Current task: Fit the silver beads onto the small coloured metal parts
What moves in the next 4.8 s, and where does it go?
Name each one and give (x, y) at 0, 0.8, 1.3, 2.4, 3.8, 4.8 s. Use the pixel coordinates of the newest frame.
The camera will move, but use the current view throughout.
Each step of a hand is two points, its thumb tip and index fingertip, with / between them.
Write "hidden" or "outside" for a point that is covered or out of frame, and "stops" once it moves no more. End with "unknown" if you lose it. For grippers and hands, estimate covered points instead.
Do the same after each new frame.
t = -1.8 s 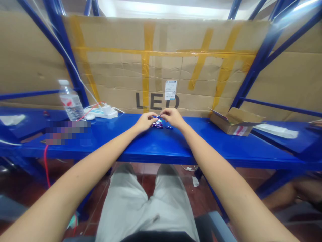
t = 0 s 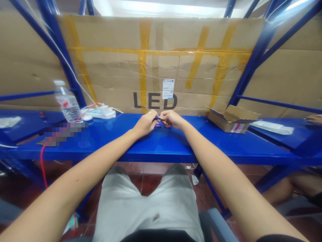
left hand: (156, 120)/(157, 120) (156, 121)/(156, 123) (157, 118)/(156, 122) (157, 118)/(157, 120) (155, 117)/(155, 119) (155, 118)/(151, 124)
right hand: (161, 120)/(164, 119) (159, 120)/(162, 122) (162, 120)/(165, 118) (162, 120)/(164, 119) (160, 118)/(158, 122) (160, 119)/(158, 122)

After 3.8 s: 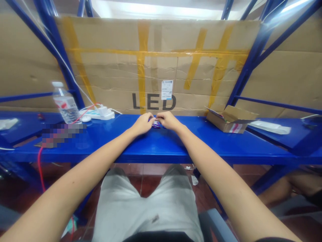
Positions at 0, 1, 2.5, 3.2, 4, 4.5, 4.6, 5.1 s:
right hand: (159, 119)/(157, 122) (160, 120)/(157, 123) (163, 123)/(165, 119) (163, 117)/(165, 119) (157, 130)/(157, 127) (158, 114)/(158, 115) (157, 114)/(159, 116) (158, 117)/(159, 122)

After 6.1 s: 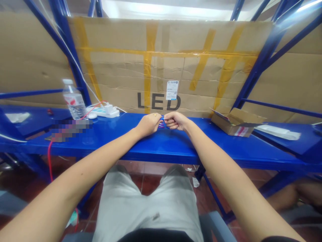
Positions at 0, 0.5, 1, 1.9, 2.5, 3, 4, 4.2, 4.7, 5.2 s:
blue metal laser pointer tube: (162, 119) (162, 118) (162, 118) (154, 118) (154, 122) (155, 122) (157, 119) (155, 119) (156, 120) (155, 122)
left hand: (160, 120)/(160, 121) (160, 120)/(161, 121) (160, 119)/(161, 120) (154, 120)/(156, 119) (155, 124)/(158, 125) (155, 125)/(157, 126) (158, 116)/(153, 119) (158, 115)/(152, 121) (153, 106)/(157, 116) (145, 106)/(157, 113)
right hand: (165, 120)/(170, 118) (163, 121)/(168, 120) (163, 117)/(167, 120) (164, 126)/(162, 123) (162, 126)/(158, 129) (160, 127)/(158, 129) (157, 123)/(157, 124) (156, 121)/(159, 125) (156, 122)/(162, 121) (155, 124)/(158, 123)

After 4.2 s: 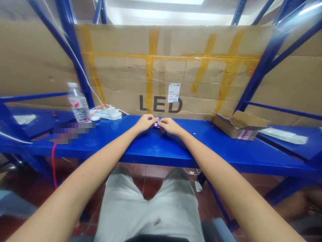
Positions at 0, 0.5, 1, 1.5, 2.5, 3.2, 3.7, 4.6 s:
left hand: (160, 118)/(154, 123) (155, 109)/(158, 118) (146, 108)/(158, 115) (148, 110)/(158, 118) stops

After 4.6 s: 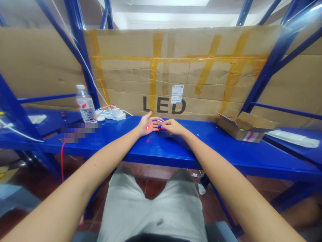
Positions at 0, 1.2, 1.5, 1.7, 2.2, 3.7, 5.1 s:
left hand: (151, 111)/(162, 119) (159, 126)/(157, 127) (155, 130)/(154, 129) (153, 127)/(151, 126) (144, 126)/(143, 126) (159, 130)/(159, 130) (163, 125)/(163, 124)
right hand: (161, 127)/(161, 131) (165, 130)/(165, 125) (169, 131)/(166, 129) (175, 125)/(172, 123) (179, 129)/(178, 128) (166, 131)/(166, 132) (163, 125)/(167, 125)

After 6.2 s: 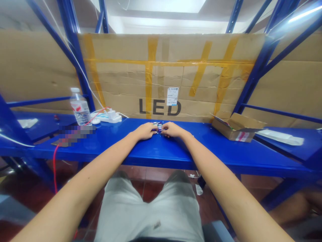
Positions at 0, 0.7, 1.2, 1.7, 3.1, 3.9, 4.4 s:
left hand: (156, 132)/(157, 133) (151, 130)/(151, 132) (152, 129)/(152, 128) (148, 132)/(151, 130) (156, 132)/(155, 128) (160, 124)/(156, 123) (155, 122)/(154, 120)
right hand: (161, 134)/(163, 134) (165, 133)/(166, 133) (164, 132)/(167, 134) (165, 132)/(166, 134) (160, 129)/(161, 131) (161, 123)/(161, 124) (161, 125)/(162, 125)

